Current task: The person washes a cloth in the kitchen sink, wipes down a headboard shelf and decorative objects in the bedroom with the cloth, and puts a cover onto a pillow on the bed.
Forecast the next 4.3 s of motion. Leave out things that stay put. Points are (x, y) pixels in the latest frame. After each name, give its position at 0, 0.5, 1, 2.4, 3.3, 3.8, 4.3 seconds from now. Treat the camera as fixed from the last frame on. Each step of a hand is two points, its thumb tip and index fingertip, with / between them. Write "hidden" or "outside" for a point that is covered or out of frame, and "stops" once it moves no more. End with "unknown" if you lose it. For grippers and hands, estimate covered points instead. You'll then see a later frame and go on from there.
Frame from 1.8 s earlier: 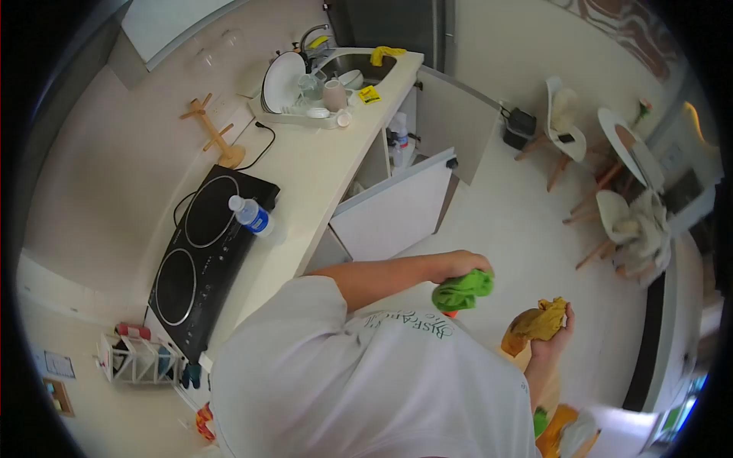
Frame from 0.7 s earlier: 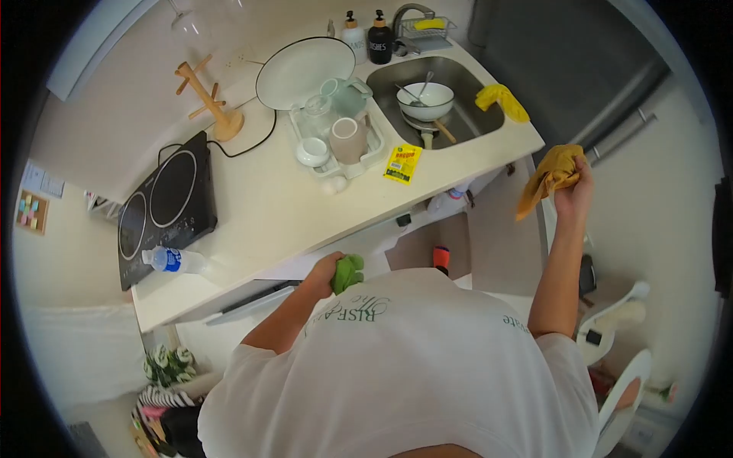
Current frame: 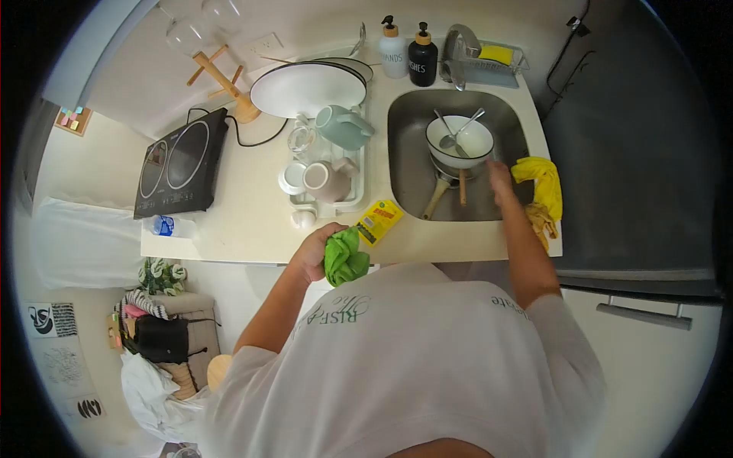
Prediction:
green cloth: (345, 256) (343, 256) (371, 242) (363, 240) (373, 237) (289, 267) (211, 275)
stack of pans with white bowl and cutlery: (459, 144) (453, 142) (432, 138) (439, 140) (465, 130) (368, 137) (222, 190)
left hand: (343, 226)/(355, 234) (334, 228)/(347, 235) (367, 212)/(381, 223) (353, 213)/(365, 216) (365, 204)/(379, 197) (271, 242)/(289, 213) (192, 259)/(203, 244)
right hand: (486, 156)/(492, 162) (474, 142)/(475, 151) (454, 130)/(451, 140) (473, 189)/(475, 187) (523, 184)/(522, 181) (471, 199)/(471, 197) (280, 236)/(296, 226)

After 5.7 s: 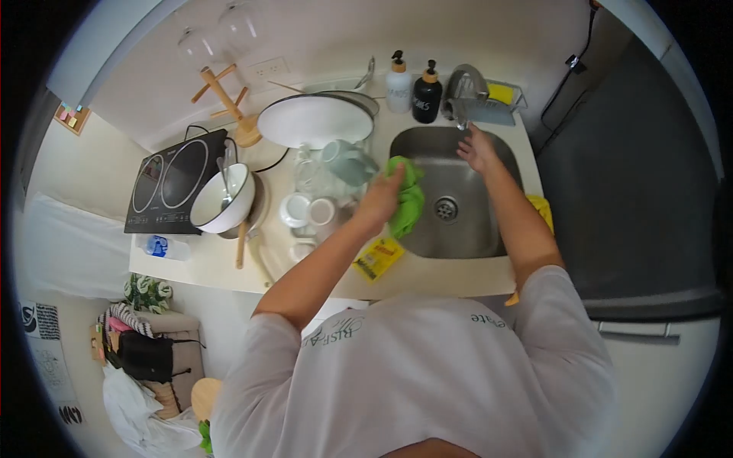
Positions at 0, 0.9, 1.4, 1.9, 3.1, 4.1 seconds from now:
mustard yellow cloth: (513, 299) (513, 299) (513, 299) (513, 299) (432, 152) (470, 155)
green cloth: (404, 197) (461, 174) (477, 163) (525, 158) (523, 147) (523, 147)
left hand: (399, 168)/(403, 179) (466, 148)/(463, 145) (459, 119)/(463, 127) (463, 112)/(469, 115) (445, 118)/(455, 130) (471, 139)/(465, 131)
right hand: (466, 129)/(465, 130) (459, 124)/(463, 131) (482, 150)/(483, 149) (538, 141)/(547, 140) (476, 112)/(471, 114) (487, 106)/(480, 107)

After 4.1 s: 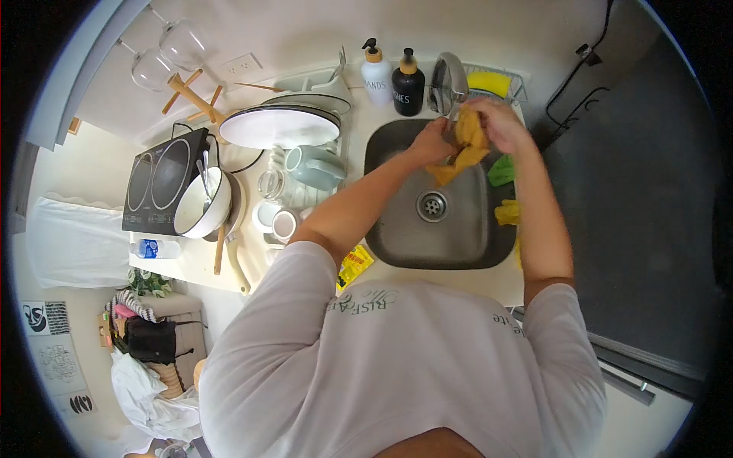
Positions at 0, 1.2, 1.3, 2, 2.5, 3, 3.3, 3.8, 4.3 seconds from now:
mustard yellow cloth: (464, 147) (428, 146) (435, 147) (437, 158) (439, 165) (435, 144) (439, 139) (433, 141) (426, 143)
left hand: (455, 139)/(449, 129) (433, 145)/(444, 149) (436, 143)/(447, 146) (429, 140)/(433, 142) (464, 135)/(460, 139) (418, 139)/(430, 147) (438, 142)/(447, 145) (438, 141)/(451, 146) (440, 138)/(454, 146)
right hand: (471, 104)/(463, 104) (418, 147)/(428, 147) (423, 145)/(432, 151) (431, 139)/(437, 144) (458, 146)/(445, 146) (455, 132)/(446, 135) (437, 143)/(440, 145) (423, 144)/(432, 148) (421, 146)/(427, 148)

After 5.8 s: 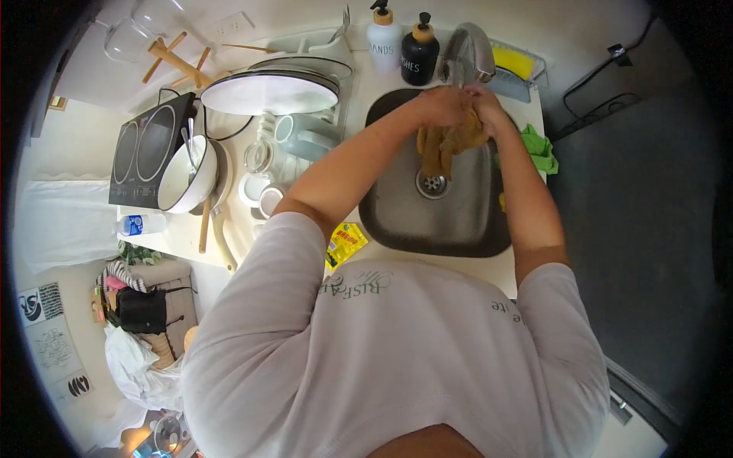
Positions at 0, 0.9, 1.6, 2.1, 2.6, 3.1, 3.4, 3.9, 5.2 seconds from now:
mustard yellow cloth: (449, 142) (451, 138) (445, 162) (446, 158) (447, 154) (463, 217) (465, 179) hidden outside
left hand: (461, 126)/(462, 109) (442, 108)/(454, 117) (470, 135)/(462, 144) (439, 149)/(433, 156) (456, 121)/(451, 126) (440, 197)/(426, 171) (477, 152)/(473, 154) (422, 166)/(416, 166) outside
right hand: (458, 90)/(456, 91) (472, 133)/(467, 130) (427, 178)/(427, 179) (414, 182)/(418, 187) (433, 163)/(444, 157) (460, 206)/(464, 202) (454, 179)/(449, 182) (422, 197)/(422, 189) outside

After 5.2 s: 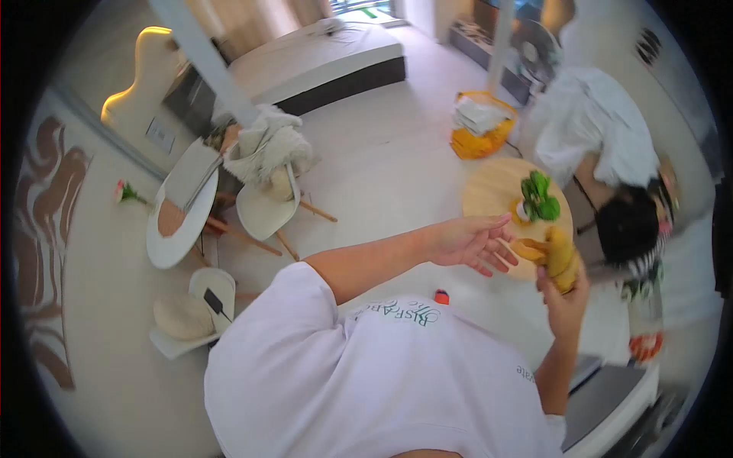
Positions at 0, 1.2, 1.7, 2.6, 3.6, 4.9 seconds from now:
mustard yellow cloth: (554, 256) (350, 33) (296, 26) (261, 19) (225, 46) (206, 46)
left hand: (507, 216)/(517, 247) (312, 32)/(315, 32) (289, 12)/(293, 12) (262, 15)/(265, 18) (198, 55)/(197, 50) (206, 48)/(202, 45)
right hand: (538, 274)/(551, 251) (377, 27)/(377, 26) (296, 37)/(297, 42) (266, 17)/(263, 20) (225, 44)/(226, 44) (202, 46)/(201, 47)

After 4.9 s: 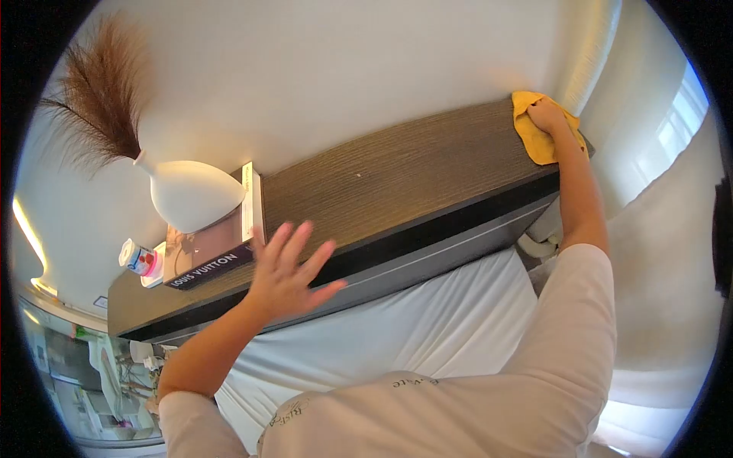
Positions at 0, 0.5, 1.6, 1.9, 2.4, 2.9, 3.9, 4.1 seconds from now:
mustard yellow cloth: (542, 128) (563, 161) (539, 126) (371, 171) (327, 233) (304, 251) (272, 272) (266, 267)
Louis Vuitton book: (213, 238) (213, 238) (213, 238) (213, 238) (213, 238) (213, 238) (185, 260) (184, 270)
left hand: (338, 285)/(331, 242) (370, 246)/(361, 184) (375, 252)/(366, 188) (307, 284)/(273, 245) (139, 192)/(135, 177) (183, 341)/(186, 335) (166, 281)/(173, 267) (142, 236)/(128, 215)
right hand: (529, 105)/(531, 101) (576, 128)/(584, 133) (506, 115)/(517, 110) (310, 193)/(314, 163) (319, 232)/(330, 219) (292, 263)/(304, 238) (261, 229)/(256, 230) (262, 216)/(254, 212)

